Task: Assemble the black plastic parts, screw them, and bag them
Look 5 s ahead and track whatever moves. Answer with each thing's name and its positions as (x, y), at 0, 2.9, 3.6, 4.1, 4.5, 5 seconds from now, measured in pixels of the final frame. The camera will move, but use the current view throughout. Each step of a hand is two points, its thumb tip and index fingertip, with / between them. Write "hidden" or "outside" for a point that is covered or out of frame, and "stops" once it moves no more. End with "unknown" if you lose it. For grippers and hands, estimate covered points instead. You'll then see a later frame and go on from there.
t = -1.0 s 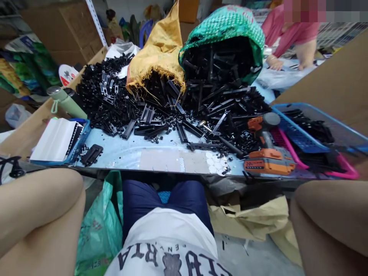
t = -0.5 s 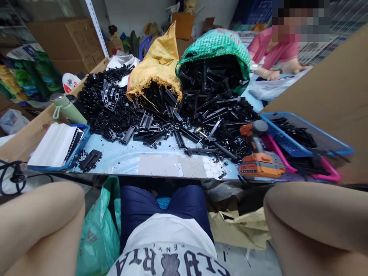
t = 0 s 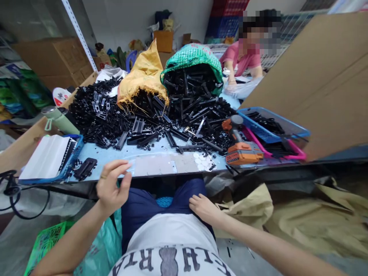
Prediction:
black ribbed plastic channel: hidden (180, 144) (173, 152) (170, 146) (167, 151) (163, 152)
short black plastic link: hidden hidden hidden (123, 122) (156, 154) (157, 150)
right hand: (193, 210)/(193, 210) (183, 148)/(183, 148) (175, 153)/(177, 155) (170, 152)/(170, 143) (166, 152)/(164, 147) (165, 157)/(161, 149)

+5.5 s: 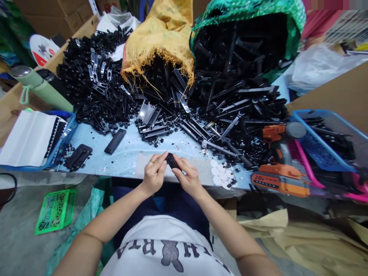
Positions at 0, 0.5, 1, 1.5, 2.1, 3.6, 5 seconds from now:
black ribbed plastic channel: (173, 163) (177, 163) (179, 164) (170, 170) (166, 166) (170, 164) (169, 164)
short black plastic link: (166, 158) (170, 159) (173, 160) hidden hidden (160, 174) (159, 175)
long black plastic arm: (219, 149) (219, 149) (219, 149) (220, 148) (188, 178) (200, 177) (200, 177)
left hand: (165, 164)/(170, 152) (169, 162)/(176, 153) (170, 167)/(176, 153) (161, 169)/(161, 156) (177, 171)/(179, 162) (152, 151)/(152, 147) (159, 160)/(157, 161)
right hand: (174, 170)/(173, 154) (180, 168)/(174, 155) (179, 170)/(178, 154) (212, 148)/(211, 141) (187, 180)/(190, 175) (198, 117)/(196, 116) (182, 167)/(184, 165)

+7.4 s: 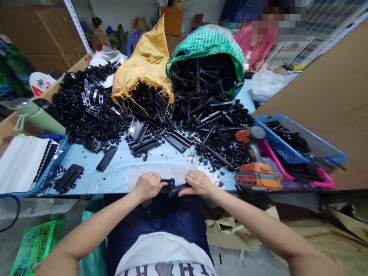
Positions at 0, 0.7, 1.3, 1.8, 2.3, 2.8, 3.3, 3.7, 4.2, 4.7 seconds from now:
black ribbed plastic channel: (163, 183) (183, 163) (152, 148) stops
long black plastic arm: (181, 188) (185, 163) hidden hidden hidden hidden hidden hidden hidden hidden
black ribbed plastic channel: (176, 143) (176, 143) (170, 149) (160, 169) (163, 164) (171, 169) (169, 171) (162, 164) (163, 175) (190, 173)
short black plastic link: hidden hidden hidden hidden hidden (144, 154) (161, 167) (158, 164) (152, 186) (130, 175)
left hand: (166, 184)/(160, 182) (182, 171)/(177, 162) (120, 138)/(118, 137) (113, 119)/(110, 117) (107, 117)/(108, 115) (143, 154)/(143, 152) (159, 169)/(161, 162) (157, 169)/(159, 158) (158, 177)/(161, 185) (139, 181)/(133, 187)
right hand: (181, 198)/(191, 186) (183, 150)/(182, 151) (176, 155)/(178, 148) (170, 174)/(170, 166) (166, 167)/(166, 158) (170, 160)/(168, 157) (167, 165)/(163, 156) (163, 171)/(161, 157) (169, 184)/(164, 168) (180, 181)/(176, 170)

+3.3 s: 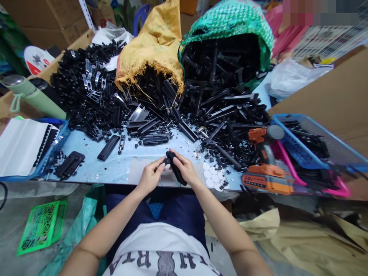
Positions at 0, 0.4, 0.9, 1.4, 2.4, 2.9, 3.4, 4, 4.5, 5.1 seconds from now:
black ribbed plastic channel: (177, 168) (170, 160) (170, 173) (195, 170) (194, 172) (186, 172) (182, 165) (168, 168) (166, 164) (169, 172)
short black plastic link: (166, 161) (163, 159) (156, 181) (132, 167) (335, 132) hidden hidden hidden hidden hidden
short black plastic link: (121, 143) (121, 143) (121, 143) (121, 143) (121, 143) (119, 141) (120, 141) (156, 159) (160, 161) hidden
left hand: (164, 163)/(165, 156) (162, 163)/(165, 152) (162, 173)/(165, 181) (141, 174)/(135, 179) (168, 178)/(169, 165) (119, 143)/(114, 139) (121, 142)/(124, 141) (156, 163)/(158, 156) (159, 163)/(161, 153) (161, 169)/(170, 165)
right hand: (172, 160)/(168, 150) (168, 166)/(166, 151) (174, 180)/(169, 163) (184, 177)/(180, 165) (331, 138)/(333, 144) (187, 175)/(184, 163) (180, 169)/(179, 161) (166, 157)/(163, 153) (166, 168)/(164, 152) (213, 126)/(213, 122)

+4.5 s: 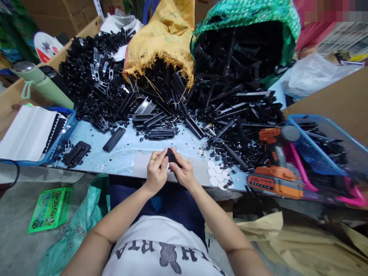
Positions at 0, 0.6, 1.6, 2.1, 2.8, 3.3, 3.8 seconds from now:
black ribbed plastic channel: (172, 158) (174, 166) (160, 163) (159, 164) (165, 161) stops
short black plastic link: (166, 155) hidden hidden hidden (158, 171) stops
long black plastic arm: hidden (229, 118) (181, 173) (181, 170) (191, 168) stops
left hand: (165, 157)/(167, 147) (166, 163)/(174, 160) (178, 180)/(174, 162) (176, 175)/(172, 164) (140, 145)/(141, 143) (145, 161)/(150, 163) (152, 164)/(156, 160)
right hand: (171, 163)/(170, 147) (222, 122)/(223, 118) (183, 176)/(187, 173) (185, 172)/(187, 169) (188, 126)/(185, 123) (183, 131)/(184, 129) (187, 150)/(186, 147)

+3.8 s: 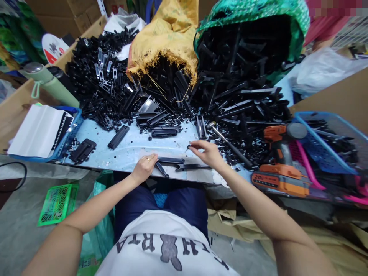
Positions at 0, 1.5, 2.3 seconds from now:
black ribbed plastic channel: (170, 160) (182, 202) (174, 173)
long black plastic arm: (194, 167) (200, 214) (198, 175)
left hand: (156, 161)/(160, 158) (180, 186)/(173, 188) (170, 162)/(161, 167)
right hand: (190, 148)/(189, 145) (207, 200)/(202, 196) (177, 184)/(184, 170)

